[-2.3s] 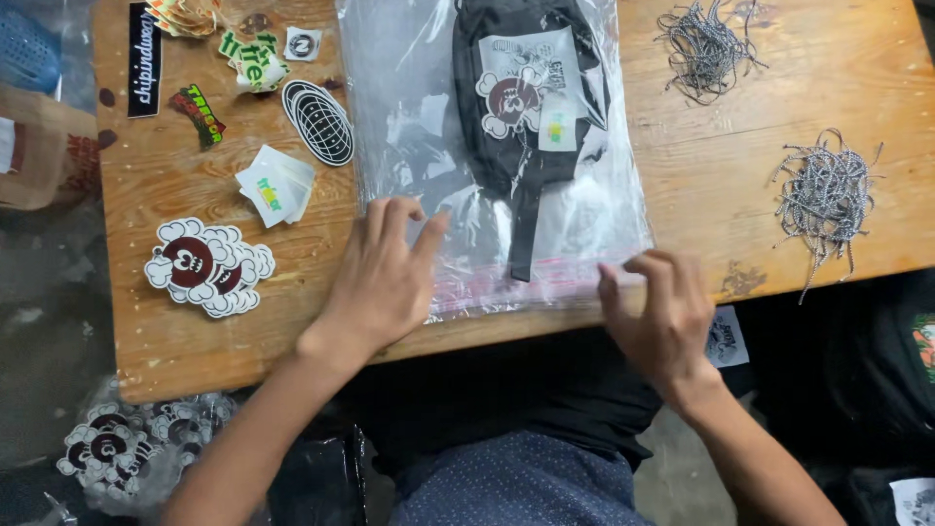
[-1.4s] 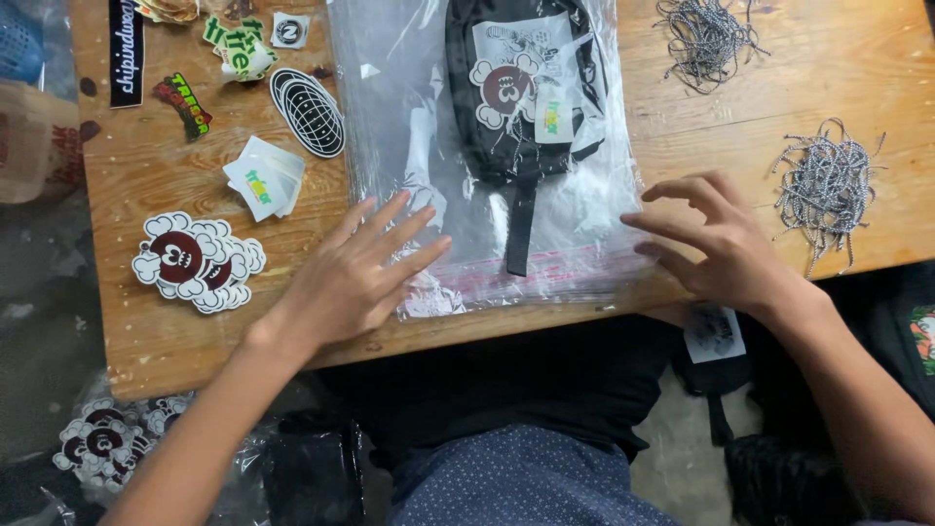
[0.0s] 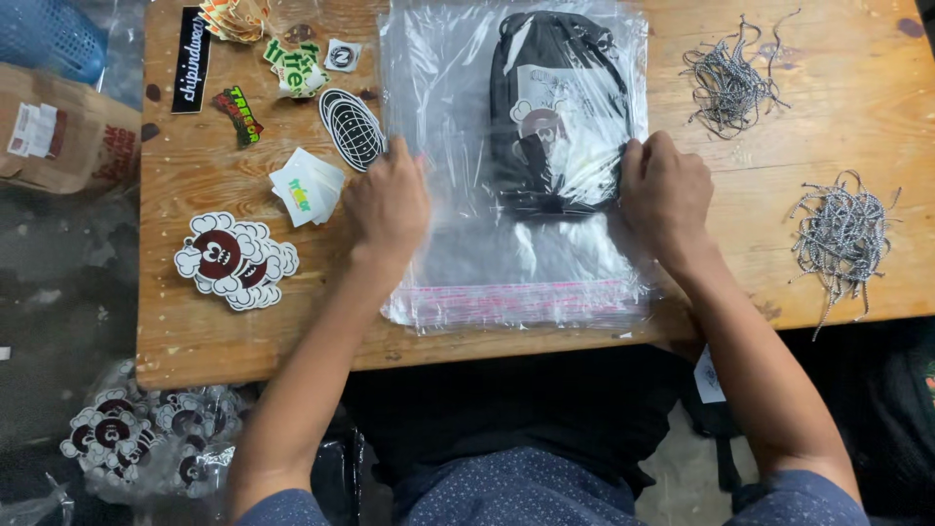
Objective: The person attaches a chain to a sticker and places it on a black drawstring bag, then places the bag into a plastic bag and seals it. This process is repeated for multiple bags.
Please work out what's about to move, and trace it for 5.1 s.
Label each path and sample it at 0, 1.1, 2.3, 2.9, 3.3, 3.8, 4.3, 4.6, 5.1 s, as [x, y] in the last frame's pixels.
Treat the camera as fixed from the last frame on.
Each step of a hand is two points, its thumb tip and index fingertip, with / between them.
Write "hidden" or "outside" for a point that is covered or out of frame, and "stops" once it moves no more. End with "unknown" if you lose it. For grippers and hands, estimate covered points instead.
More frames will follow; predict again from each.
black pouch with tag and sticker: [560, 114] [552, 109] [356, 274] [302, 490] [300, 488] [311, 467] [311, 467] [311, 467] hidden
clear plastic bag: [519, 146] [519, 148] [347, 251] [280, 490] [281, 487] [300, 465] [300, 465] [300, 465] hidden
left hand: [420, 162]/[399, 149] [514, 206]/[525, 143] [178, 444]/[154, 446] outside outside outside [449, 306]/[443, 264] [494, 257]/[499, 196] [743, 429]/[778, 405]
right hand: [632, 142]/[649, 164] [560, 221]/[588, 126] [372, 298]/[342, 264] [241, 509]/[245, 464] outside/[195, 518] outside/[202, 492] [493, 259]/[494, 215] [548, 241]/[573, 188] [828, 395]/[831, 391]

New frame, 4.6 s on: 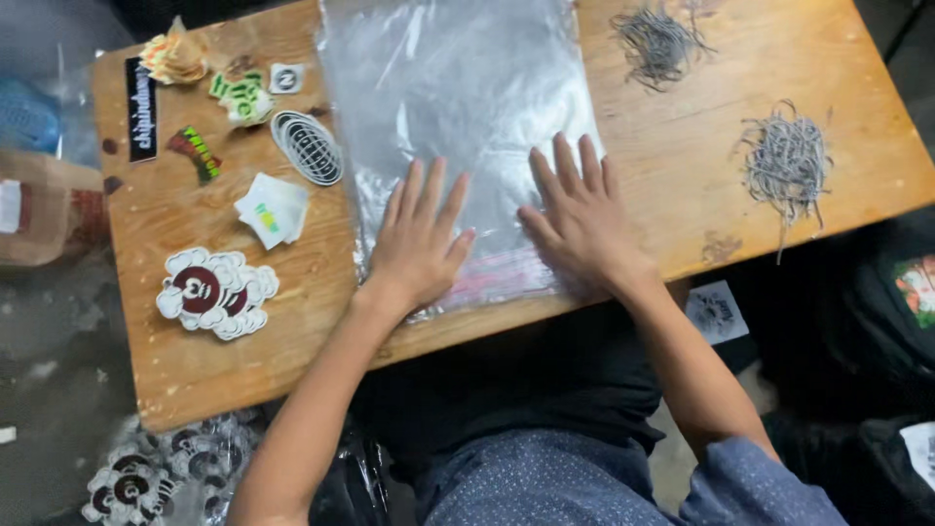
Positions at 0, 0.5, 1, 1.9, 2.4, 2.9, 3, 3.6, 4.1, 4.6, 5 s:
black pouch with white printed patch: [716, 314] [716, 314] [731, 322] [798, 289] [516, 169] [465, 116] [462, 123] [457, 153] [447, 92] [427, 141] [465, 180]
left hand: [472, 235]/[465, 176] [732, 349]/[761, 320] [722, 330]/[709, 302] [715, 288]/[715, 259] [392, 219]/[452, 176] [345, 101]/[395, 87] [397, 130]/[391, 120] [405, 171]/[394, 135] [362, 156]/[348, 116] [351, 128]/[336, 93] [394, 163]/[389, 123]
right hand: [519, 209]/[534, 155] [812, 307]/[814, 303] [732, 357]/[747, 380] [896, 297]/[932, 277] [428, 344]/[411, 225] [505, 75]/[529, 9] [497, 78]/[525, 24] [429, 182]/[419, 104] [540, 51]/[549, 60] [507, 99]/[515, 100] [527, 97]/[544, 123]

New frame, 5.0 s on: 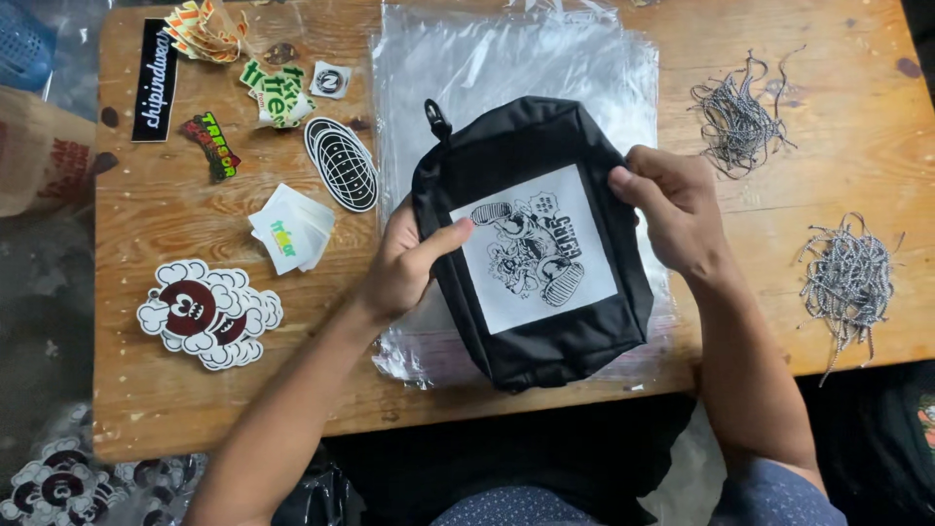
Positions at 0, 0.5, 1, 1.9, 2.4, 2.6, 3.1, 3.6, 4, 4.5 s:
black pouch with white printed patch: [532, 245] [534, 293] [557, 201] [549, 162] [538, 174] stops
thin black-and-white string: hidden hidden hidden hidden hidden [732, 131] [827, 155] [805, 267] [764, 289] [378, 260]
left hand: [466, 221]/[468, 175] [486, 246]/[502, 209] [490, 241]/[488, 231] [495, 248]/[464, 272] [580, 242]/[557, 247] [669, 218]/[649, 223] [854, 173]/[818, 153] [820, 239]/[787, 269] [724, 307]/[707, 335] [387, 381]/[381, 368]
right hand: [619, 172]/[628, 202] [651, 175]/[621, 154] [641, 120]/[649, 141] [608, 145]/[629, 101] [730, 128]/[725, 120] [705, 138]/[720, 125] [833, 148]/[833, 145] [819, 250]/[841, 239] outside/[923, 217] [370, 252]/[382, 259]

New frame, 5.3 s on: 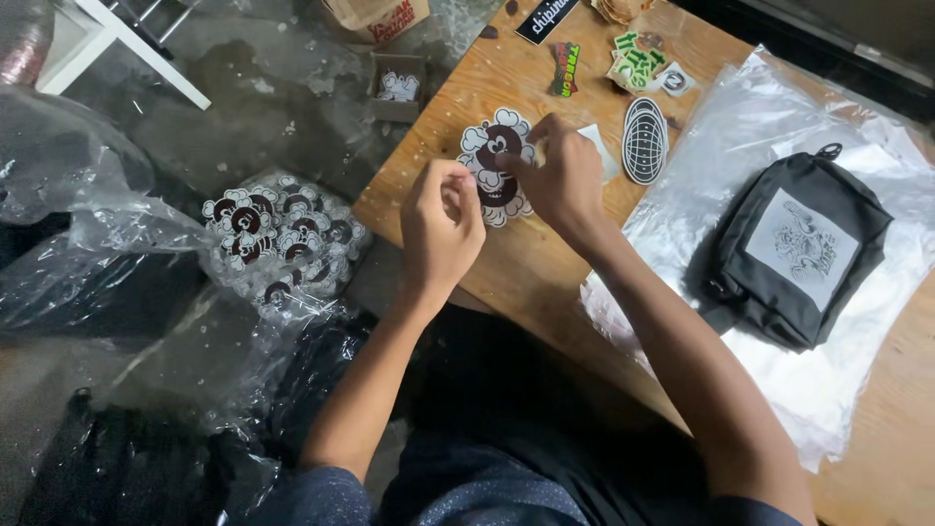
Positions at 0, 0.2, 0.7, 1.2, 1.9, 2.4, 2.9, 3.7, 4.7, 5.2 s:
thin black-and-white string: [467, 178] [478, 159] [728, 200] outside [887, 284] [896, 269] outside [803, 325] [810, 308] [825, 291]
skull and crossbones sticker tag: [500, 146] [516, 135] [769, 141] [858, 246] [845, 277] [857, 274] [867, 294] [862, 302] [857, 302] [844, 303]
left hand: [467, 179]/[467, 179] [483, 156]/[474, 150] [752, 144]/[724, 134] [840, 245]/[824, 251] [829, 281]/[816, 287] [855, 283]/[825, 281] [846, 300]/[824, 299] [717, 318]/[766, 319] [786, 294]/[779, 305] [827, 237]/[810, 253]
right hand: [504, 164]/[534, 145] [524, 144]/[542, 166] [796, 148]/[768, 190] outside/[929, 259] [889, 289]/[889, 291] [904, 282]/[881, 261] outside [809, 333]/[815, 329] [806, 317]/[803, 304] [856, 319]/[852, 301]

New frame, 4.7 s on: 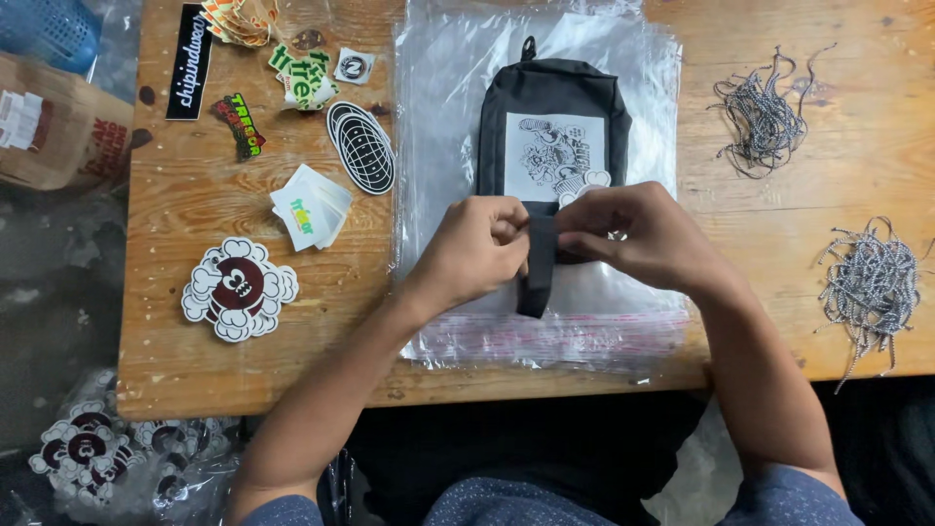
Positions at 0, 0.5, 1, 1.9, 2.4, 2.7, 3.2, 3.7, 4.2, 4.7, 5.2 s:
thin black-and-white string: [561, 234] [548, 223] [545, 221] [559, 202] [549, 201] [552, 200] [547, 202] [547, 215] [549, 207] [551, 209] [543, 211]
skull and crossbones sticker tag: [596, 202] [577, 217] [574, 217] [576, 229] [570, 235] [573, 235] [571, 237] [574, 237] [572, 236] [570, 239] [576, 234]
left hand: [536, 234]/[537, 247] [512, 176]/[512, 197] [526, 182]/[527, 201] [539, 195]/[543, 192] [545, 202]/[524, 189] [547, 205]/[521, 190] [546, 206]/[520, 193] [535, 211]/[528, 190] [534, 210]/[551, 195] [538, 215]/[552, 221] [528, 218]/[528, 228]
right hand: [564, 245]/[554, 234] [593, 227]/[577, 216] [598, 229]/[573, 223] [601, 172]/[572, 192] [548, 198]/[545, 184] [550, 195]/[554, 176] [555, 206]/[546, 198] [561, 213]/[549, 210] [556, 219]/[555, 219] [554, 214]/[553, 219] [549, 213]/[556, 217]

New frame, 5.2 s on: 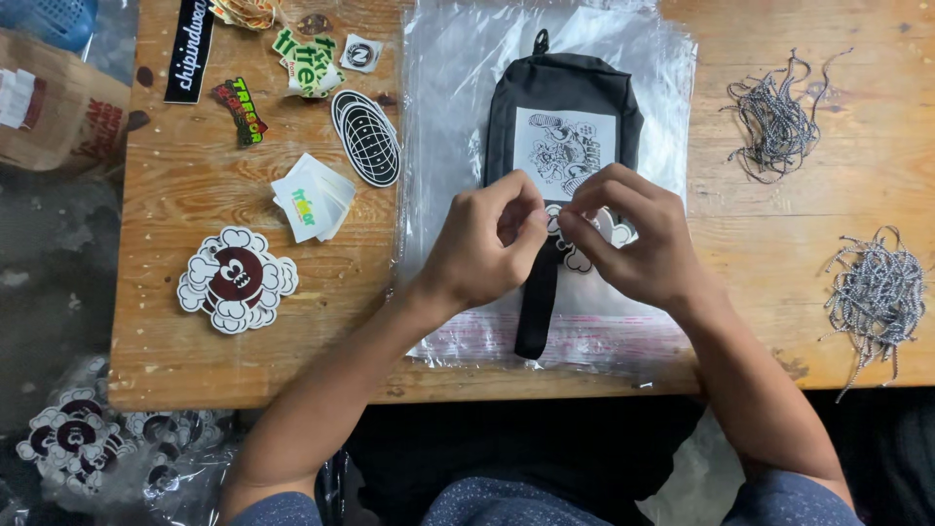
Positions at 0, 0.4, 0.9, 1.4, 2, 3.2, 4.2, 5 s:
thin black-and-white string: [555, 209] [561, 213] [557, 214] [555, 216] [556, 214] [558, 208] [560, 200] [547, 229]
skull and crossbones sticker tag: [589, 234] [583, 244] [582, 243] [592, 232] [589, 232] [595, 233] [589, 224] [574, 176]
left hand: [540, 216]/[539, 227] [548, 213]/[560, 221] [549, 220]/[550, 235] [546, 201]/[556, 208] [548, 211]/[552, 225] [555, 204]/[561, 217] [548, 200]/[551, 205] [518, 183]/[491, 142]
right hand: [561, 211]/[569, 216] [563, 218]/[561, 233] [562, 214]/[564, 230] [558, 237]/[561, 222] [564, 210]/[566, 223] [561, 211]/[562, 206] [579, 199]/[575, 183] [626, 151]/[663, 123]

